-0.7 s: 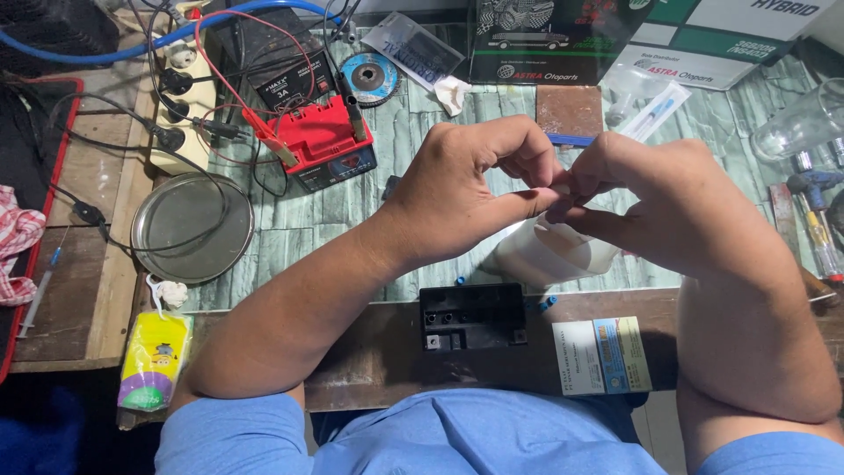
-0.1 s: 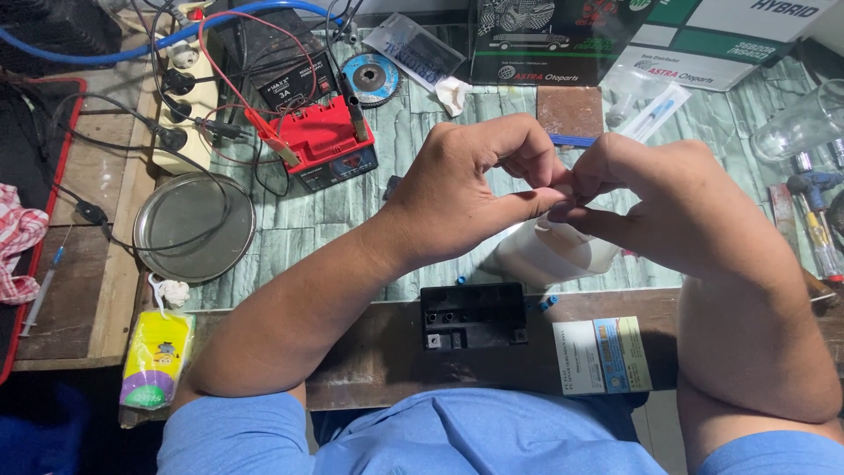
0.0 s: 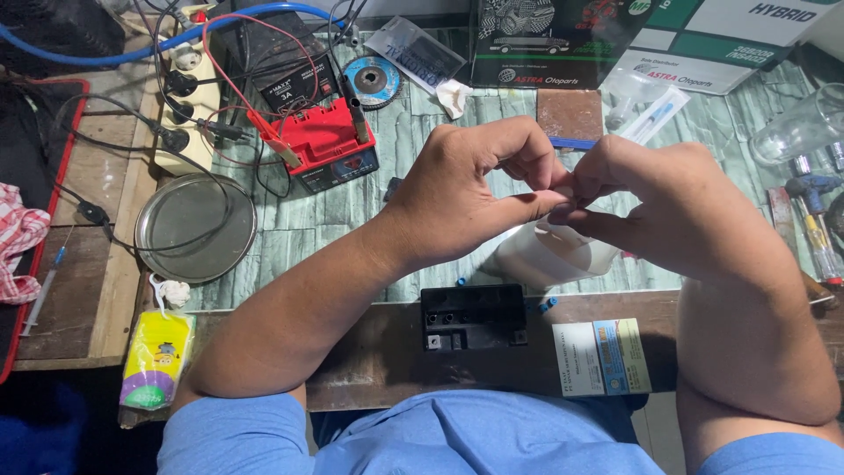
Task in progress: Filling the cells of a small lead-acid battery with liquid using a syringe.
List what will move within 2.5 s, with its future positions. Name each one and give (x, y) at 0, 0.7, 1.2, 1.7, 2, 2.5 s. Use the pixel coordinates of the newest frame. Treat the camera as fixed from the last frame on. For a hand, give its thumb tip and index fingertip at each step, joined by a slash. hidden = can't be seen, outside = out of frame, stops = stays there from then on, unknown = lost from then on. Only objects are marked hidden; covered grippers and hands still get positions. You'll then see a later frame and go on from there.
small syringe with blue needle hub: (561, 198) (626, 196) (672, 212) (684, 260) (569, 298) (551, 311)
left hand: (564, 202)/(546, 188) (495, 129)/(467, 133) (491, 233)/(452, 228) (473, 243)/(420, 238) (492, 247)/(455, 238) (492, 286)/(469, 260)
right hand: (569, 225)/(592, 189) (629, 205)/(679, 146) (690, 205)/(742, 194) (716, 262)/(743, 251) (586, 300)/(644, 287) (568, 313)/(620, 311)

